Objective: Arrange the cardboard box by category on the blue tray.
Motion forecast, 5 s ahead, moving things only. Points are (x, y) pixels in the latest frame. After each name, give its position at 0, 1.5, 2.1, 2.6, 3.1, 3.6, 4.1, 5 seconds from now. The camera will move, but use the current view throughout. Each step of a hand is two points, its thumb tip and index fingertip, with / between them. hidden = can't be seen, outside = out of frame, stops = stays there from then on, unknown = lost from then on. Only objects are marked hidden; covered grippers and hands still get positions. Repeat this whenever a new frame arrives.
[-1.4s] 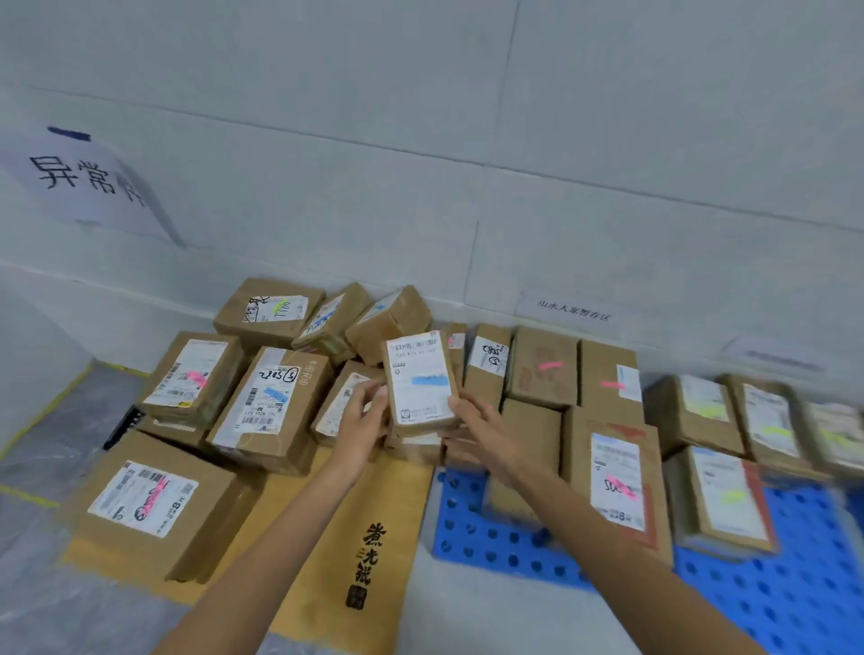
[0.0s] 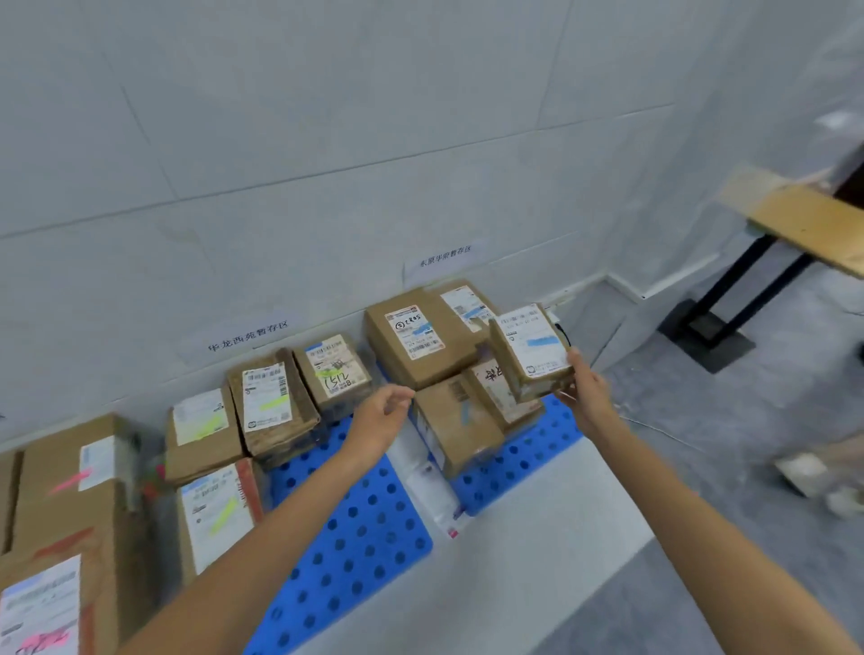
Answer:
small cardboard box with blue tag: (529, 350) (512, 348) hidden hidden hidden hidden hidden hidden
left hand: (405, 399)/(417, 395) (331, 405)/(348, 405) outside unknown
right hand: (567, 352)/(557, 368) (514, 348)/(516, 337) outside outside outside unknown

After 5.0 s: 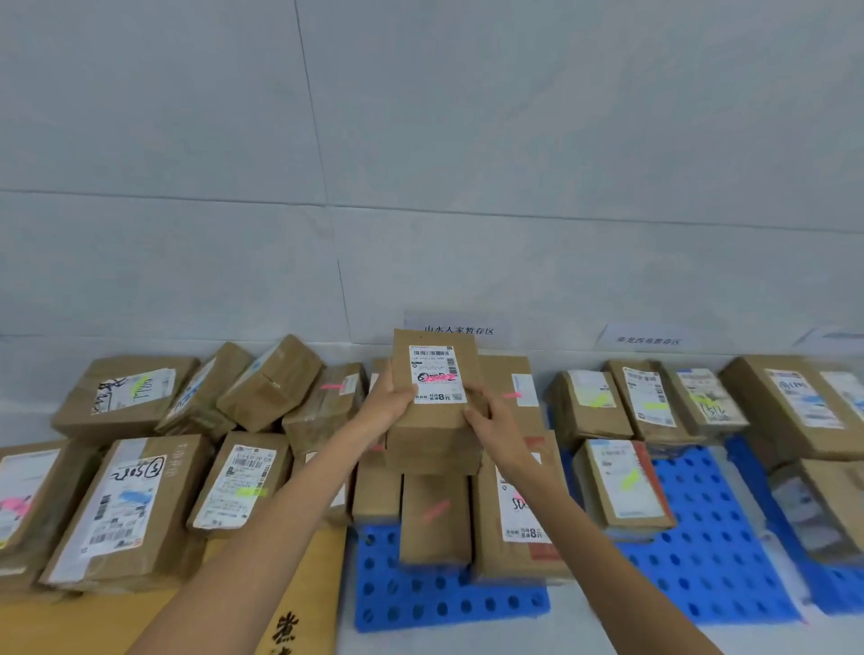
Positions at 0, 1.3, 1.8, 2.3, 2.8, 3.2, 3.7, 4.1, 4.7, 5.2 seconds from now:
large cardboard box with pink tag: (436, 397) (395, 386) (440, 380) (536, 463) (531, 472) stops
cardboard box with diagonal blue tag and handwritten numbers: (270, 382) (270, 382) (270, 382) (270, 382) (270, 382) (272, 374) (275, 376) (331, 320) (736, 356) (840, 452)
left hand: (415, 390)/(410, 361) (359, 391)/(355, 383) (391, 368)/(393, 360) (478, 454)/(478, 445) (461, 474)/(476, 446) (248, 385)/(256, 366) (215, 393)/(217, 382) (295, 326)/(288, 304) (746, 366)/(702, 330) (857, 434)/(766, 407)
right hand: (466, 407)/(462, 383) (418, 404)/(412, 375) (468, 383)/(467, 363) (564, 467)/(572, 441) (528, 468)/(550, 437) (350, 373)/(359, 369) (272, 349)/(294, 349) (342, 317)/(362, 292) (801, 372)/(799, 340) outside

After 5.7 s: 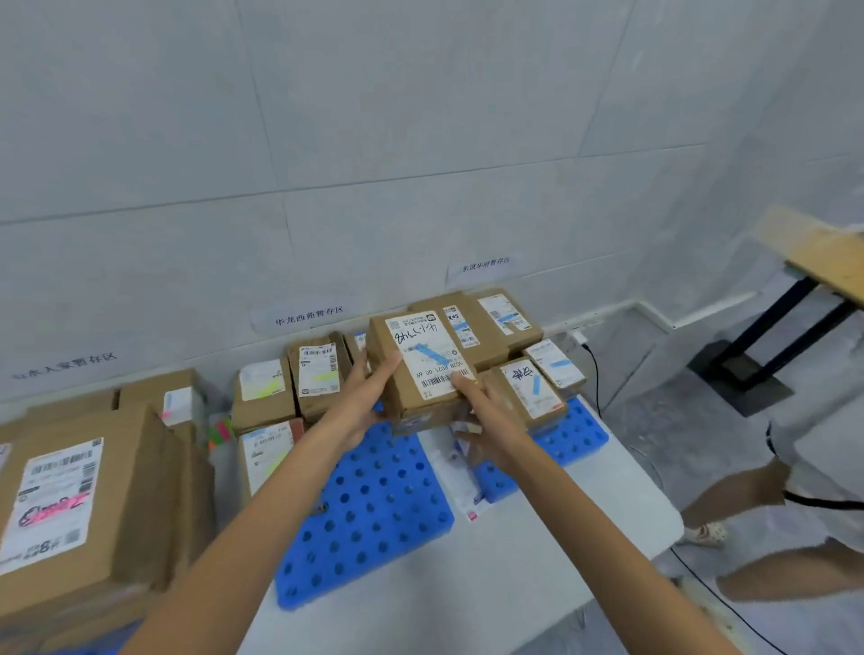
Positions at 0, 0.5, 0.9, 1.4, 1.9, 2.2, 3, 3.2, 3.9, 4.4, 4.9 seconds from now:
cardboard box with diagonal blue tag and handwritten numbers: (423, 366) (458, 311) (447, 304) stops
small cardboard box with yellow tag: outside outside outside outside outside outside outside outside outside outside (337, 429)
left hand: (401, 352)/(384, 345) (453, 319)/(445, 311) (450, 316)/(443, 310) (319, 351)/(327, 346) outside outside outside outside outside outside (288, 459)/(304, 447)
right hand: (451, 376)/(456, 373) (490, 297)/(491, 301) (471, 308)/(475, 300) (387, 322)/(376, 327) outside outside outside outside outside outside (366, 448)/(348, 423)

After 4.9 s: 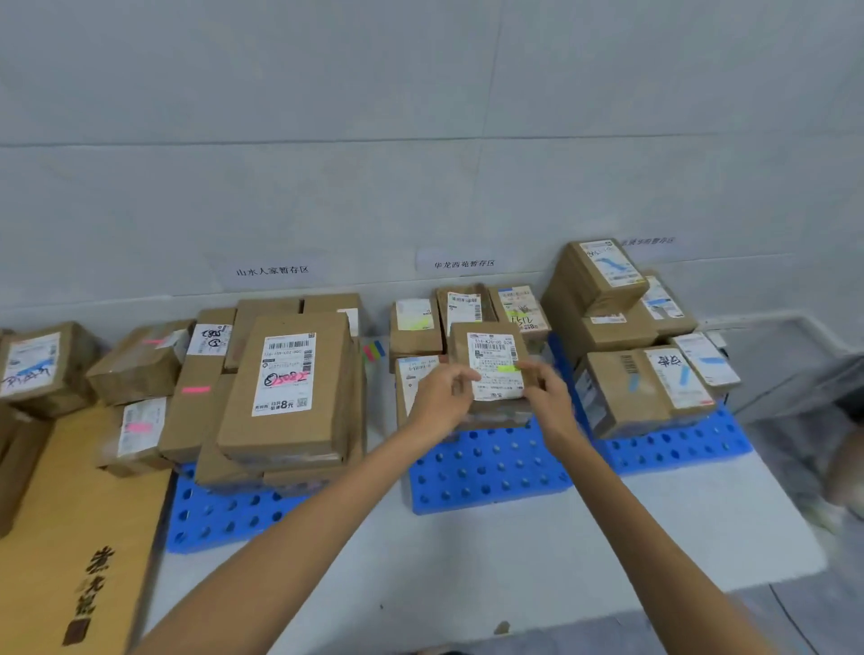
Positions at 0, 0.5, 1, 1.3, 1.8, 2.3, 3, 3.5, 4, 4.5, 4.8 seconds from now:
small cardboard box with yellow tag: (491, 371) (487, 406) (483, 390) stops
taped cardboard box with pink tag and red print: (142, 361) (142, 361) (142, 361) (142, 361) (142, 361) (136, 360) (202, 322) (252, 316) (262, 314) stops
left hand: (468, 384)/(481, 378) (432, 431)/(439, 385) (439, 396)/(447, 375) (270, 307)/(289, 299) (13, 374)/(28, 359) (57, 362)/(78, 356) (120, 337)/(126, 331) (201, 334)/(205, 323) (105, 349)/(121, 332) outside outside
right hand: (527, 393)/(515, 367) (498, 423)/(508, 389) (482, 375)/(477, 357) (318, 312)/(296, 314) (115, 335)/(104, 330) (122, 363)/(139, 351) (175, 344)/(201, 318) (205, 344)/(212, 309) (122, 359)/(103, 349) outside outside

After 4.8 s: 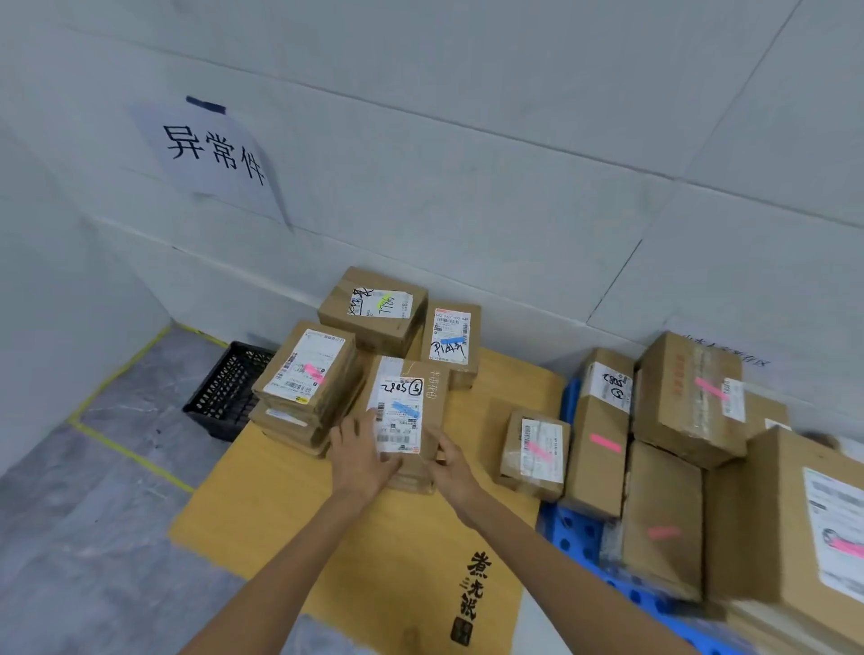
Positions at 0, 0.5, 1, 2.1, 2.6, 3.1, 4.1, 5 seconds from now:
cardboard box with white tape and blue tag: (404, 417) (467, 434) outside outside outside outside outside hidden
left hand: (401, 453)/(373, 411) (443, 425)/(430, 410) outside outside outside outside outside outside
right hand: (424, 466)/(420, 428) (511, 461)/(506, 436) outside outside outside outside outside outside

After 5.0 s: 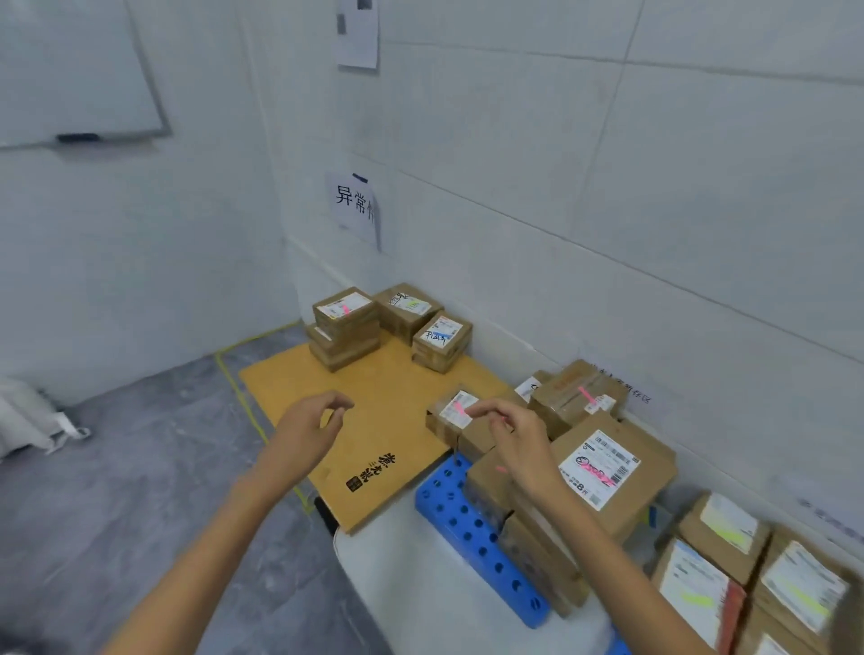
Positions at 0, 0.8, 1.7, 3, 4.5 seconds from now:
flat cardboard box with pink tag and yellow-cornered label: (346, 311) (346, 311) (418, 316) (519, 449) (519, 449)
small taped cardboard box with pink tag: (456, 415) (456, 415) (456, 415) (459, 410) (434, 416)
left hand: (340, 408)/(353, 407) (302, 292)/(307, 284) (389, 310)/(397, 300) (443, 389)/(453, 384) (407, 391)/(422, 373)
right hand: (490, 411)/(465, 412) (359, 325)/(352, 315) (405, 329)/(410, 304) (459, 409)/(461, 394) (420, 432)/(432, 409)

